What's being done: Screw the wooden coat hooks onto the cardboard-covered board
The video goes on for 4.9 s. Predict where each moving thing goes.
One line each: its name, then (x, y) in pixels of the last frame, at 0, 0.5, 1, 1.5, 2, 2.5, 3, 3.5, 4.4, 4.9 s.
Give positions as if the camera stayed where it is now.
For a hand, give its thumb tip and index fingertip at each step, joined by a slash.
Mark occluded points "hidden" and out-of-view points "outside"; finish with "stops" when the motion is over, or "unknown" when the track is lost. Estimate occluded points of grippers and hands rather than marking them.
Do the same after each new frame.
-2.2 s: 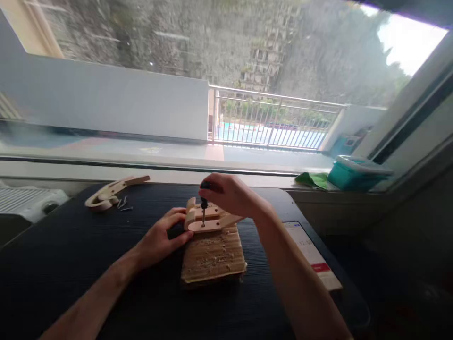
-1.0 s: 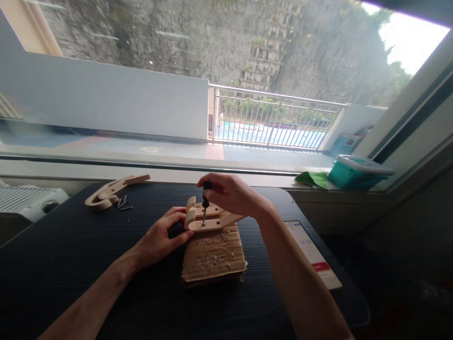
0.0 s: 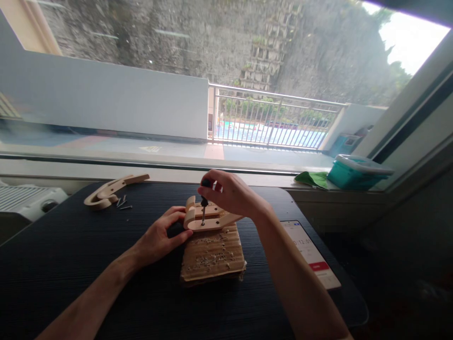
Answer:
left hand: (192, 231)/(192, 223) (192, 231)/(193, 223) (192, 230)/(190, 219) (192, 227)/(190, 215) (192, 229)/(192, 214) (191, 229)/(191, 215) (191, 229)/(191, 207) stops
right hand: (200, 189)/(202, 188) (202, 190)/(198, 186) (206, 187)/(195, 180) (204, 188)/(198, 183) (205, 189)/(196, 181) (206, 191)/(202, 183) (208, 190)/(194, 185) (214, 194)/(199, 200) (199, 192)/(193, 197) (206, 195)/(198, 194)

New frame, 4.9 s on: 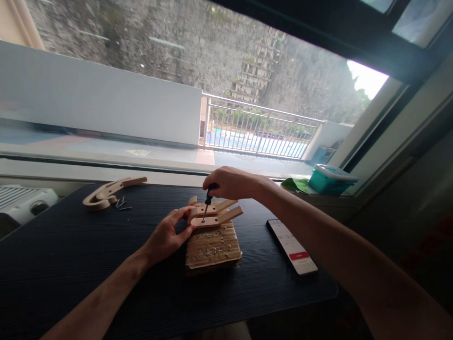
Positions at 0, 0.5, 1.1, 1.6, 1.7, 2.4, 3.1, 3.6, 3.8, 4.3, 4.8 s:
black and red screwdriver: (208, 200) (207, 201) (206, 199) (207, 200) (207, 200) (205, 203) (199, 205) (197, 204) (197, 205) (205, 204) (207, 205)
left hand: (194, 224)/(195, 208) (194, 224)/(194, 208) (193, 225)/(194, 208) (193, 225)/(194, 209) (193, 225)/(194, 209) (196, 225)/(195, 208) (205, 221)/(197, 212) stops
right hand: (211, 193)/(203, 193) (211, 196)/(205, 196) (203, 191)/(205, 194) (205, 191)/(207, 193) (204, 190)/(209, 193) (204, 194)/(205, 199) (193, 199)/(196, 206) (191, 201)/(196, 209) (191, 200)/(196, 208) (202, 194)/(200, 200) (209, 200)/(205, 203)

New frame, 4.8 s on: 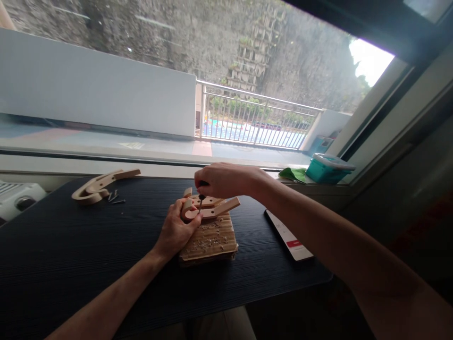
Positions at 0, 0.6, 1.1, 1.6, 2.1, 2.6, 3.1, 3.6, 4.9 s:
right hand: (204, 191)/(200, 194) (209, 193)/(201, 195) (208, 196)/(199, 195) (207, 200)/(198, 194) (203, 198)/(196, 191) (213, 195)/(199, 191) (199, 201)/(200, 192) (204, 197)/(198, 198) (212, 193)/(201, 190)

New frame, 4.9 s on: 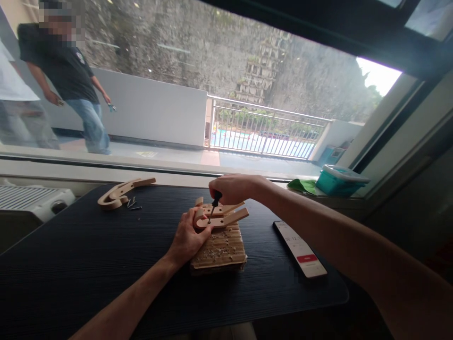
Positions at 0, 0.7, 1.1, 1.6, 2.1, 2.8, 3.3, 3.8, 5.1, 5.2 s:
right hand: (224, 203)/(213, 200) (217, 210)/(212, 204) (206, 202)/(214, 203) (211, 203)/(212, 201) (226, 203)/(218, 203) (219, 207)/(217, 205) (221, 206)/(214, 206) (220, 212)/(213, 206) stops

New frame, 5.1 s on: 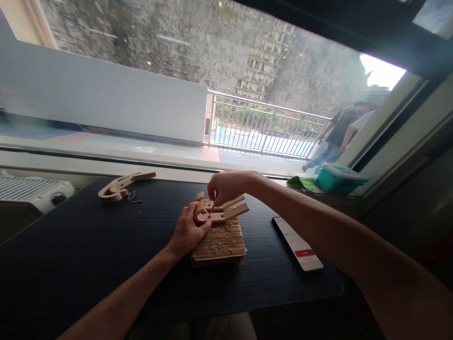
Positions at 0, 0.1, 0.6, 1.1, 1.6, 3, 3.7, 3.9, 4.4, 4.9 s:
right hand: (217, 206)/(213, 202) (220, 206)/(213, 203) (215, 204)/(214, 201) (213, 203)/(213, 201) (218, 204)/(213, 202) (218, 205)/(215, 204) (211, 196)/(211, 197) (215, 199)/(210, 194) (212, 199)/(211, 192) (210, 197)/(213, 191)

